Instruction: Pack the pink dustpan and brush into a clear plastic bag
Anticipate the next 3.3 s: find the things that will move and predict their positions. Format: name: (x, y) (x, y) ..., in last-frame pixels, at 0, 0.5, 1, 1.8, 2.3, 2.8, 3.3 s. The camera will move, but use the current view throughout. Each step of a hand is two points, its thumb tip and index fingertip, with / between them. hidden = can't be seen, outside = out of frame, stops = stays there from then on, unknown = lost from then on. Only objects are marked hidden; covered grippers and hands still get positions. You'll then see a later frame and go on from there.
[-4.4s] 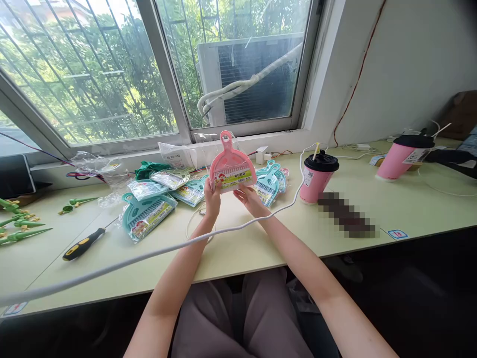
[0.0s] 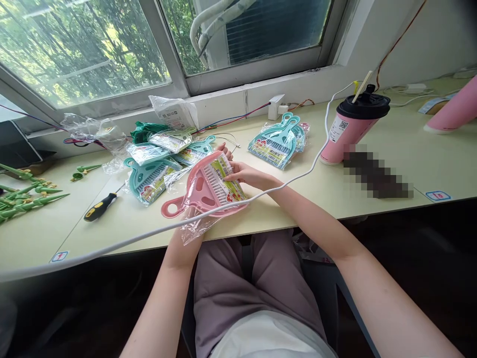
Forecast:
pink dustpan and brush set: (211, 188) (208, 191) (231, 151) (253, 136) (257, 130) (258, 122) (269, 119)
clear plastic bag: (205, 202) (203, 202) (226, 140) (253, 127) (256, 122) (256, 109) (269, 112)
right hand: (224, 181)/(218, 173) (219, 178)/(214, 169) (243, 151)/(246, 140) (265, 137)/(259, 134) (269, 138)/(272, 130) (266, 128)/(268, 125) (276, 126)/(278, 120)

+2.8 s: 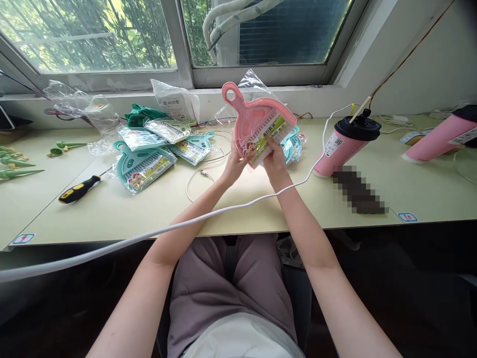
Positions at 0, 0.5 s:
pink dustpan and brush set: (261, 126) (271, 125)
clear plastic bag: (261, 113) (273, 118)
right hand: (267, 134)/(269, 131) (277, 133)/(280, 128)

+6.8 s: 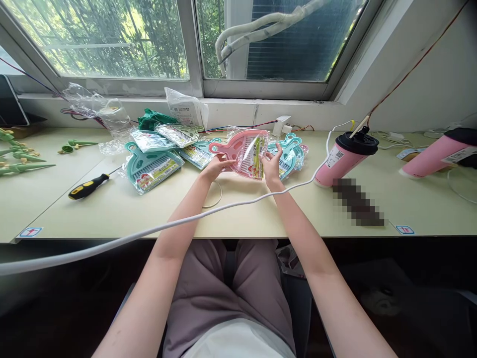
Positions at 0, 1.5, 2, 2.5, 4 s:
pink dustpan and brush set: (247, 153) (216, 175) (209, 183) (239, 155) (273, 141)
clear plastic bag: (248, 153) (221, 174) (214, 184) (240, 151) (275, 137)
right hand: (259, 152)/(276, 144) (232, 169)/(230, 168) (224, 177)/(221, 174) (250, 154)/(253, 155) (280, 148)/(274, 153)

